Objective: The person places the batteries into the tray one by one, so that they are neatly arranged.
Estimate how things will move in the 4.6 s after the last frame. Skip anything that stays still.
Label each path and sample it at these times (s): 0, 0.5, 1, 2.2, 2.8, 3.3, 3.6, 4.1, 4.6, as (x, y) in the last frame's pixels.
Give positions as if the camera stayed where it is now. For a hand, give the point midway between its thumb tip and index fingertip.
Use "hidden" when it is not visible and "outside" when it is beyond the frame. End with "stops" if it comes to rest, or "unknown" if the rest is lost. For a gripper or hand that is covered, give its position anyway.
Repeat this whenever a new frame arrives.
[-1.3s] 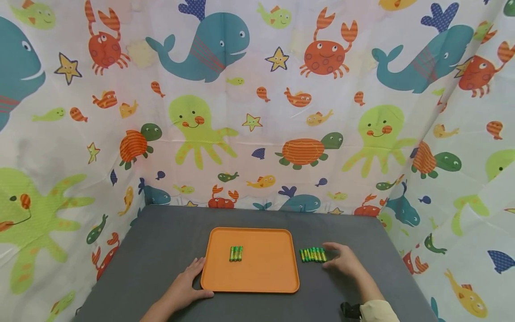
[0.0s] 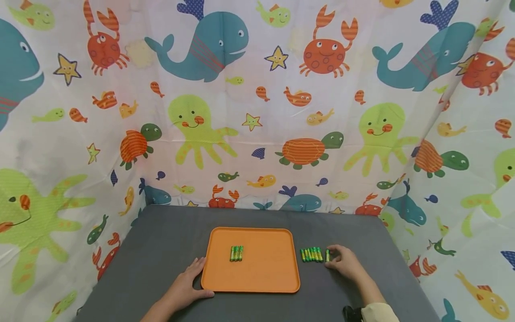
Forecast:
green and yellow battery: (327, 256) (328, 246) (317, 240) (283, 235) (262, 240) (252, 248) (247, 252) stops
right hand: (327, 255) (327, 246) (316, 239) (284, 235) (265, 240) (252, 247) (248, 251) (245, 252) (248, 251)

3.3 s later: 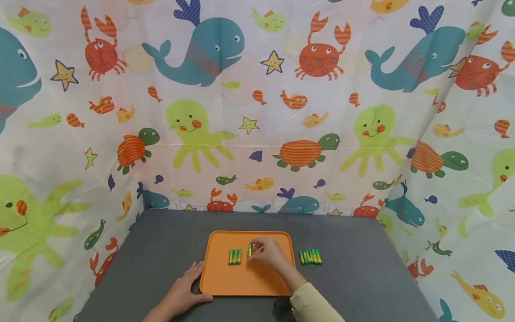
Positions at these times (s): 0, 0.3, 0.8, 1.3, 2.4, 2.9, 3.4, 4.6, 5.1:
right hand: (251, 250) (247, 254) (243, 255) (247, 253) (265, 247) (285, 246) (303, 249) (319, 257) (322, 257)

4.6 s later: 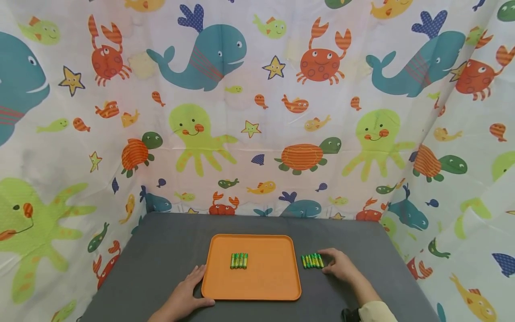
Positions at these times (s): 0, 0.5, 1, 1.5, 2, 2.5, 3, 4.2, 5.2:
green and yellow battery: (320, 260) (325, 261) (323, 254) (314, 250) (303, 248) (292, 249) (282, 247) (252, 257) (249, 261)
right hand: (321, 260) (324, 261) (323, 254) (314, 249) (302, 248) (292, 248) (283, 247) (253, 256) (251, 255)

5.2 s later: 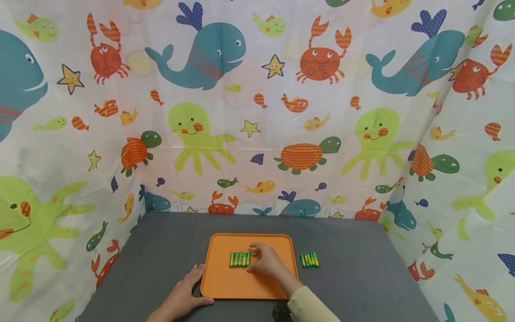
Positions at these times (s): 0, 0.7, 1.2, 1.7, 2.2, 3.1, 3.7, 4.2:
right hand: (250, 254) (263, 248) (277, 247) (294, 251) (305, 252) (316, 260) stops

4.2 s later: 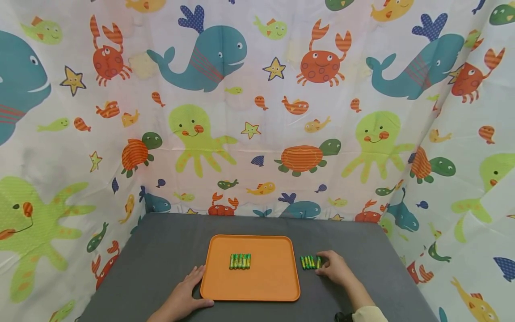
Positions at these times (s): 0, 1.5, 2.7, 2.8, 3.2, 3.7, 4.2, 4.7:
green and yellow battery: (319, 262) (286, 249) (255, 259) stops
right hand: (317, 262) (287, 249) (256, 258) (254, 258) (253, 259) (256, 256) (264, 249) (275, 250)

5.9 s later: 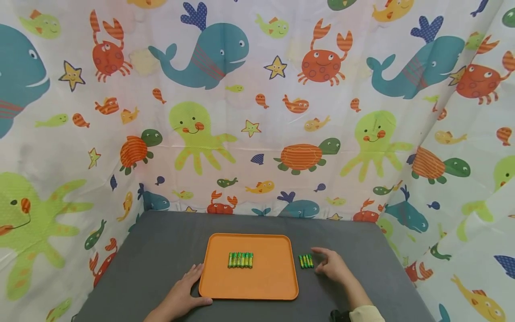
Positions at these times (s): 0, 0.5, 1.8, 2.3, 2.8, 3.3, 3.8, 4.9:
green and yellow battery: (311, 261) (311, 261) (308, 253) (295, 250) (279, 249) (264, 254) (256, 260) (255, 260)
right hand: (316, 260) (312, 261) (308, 253) (295, 248) (279, 248) (265, 252) (256, 258) (262, 252)

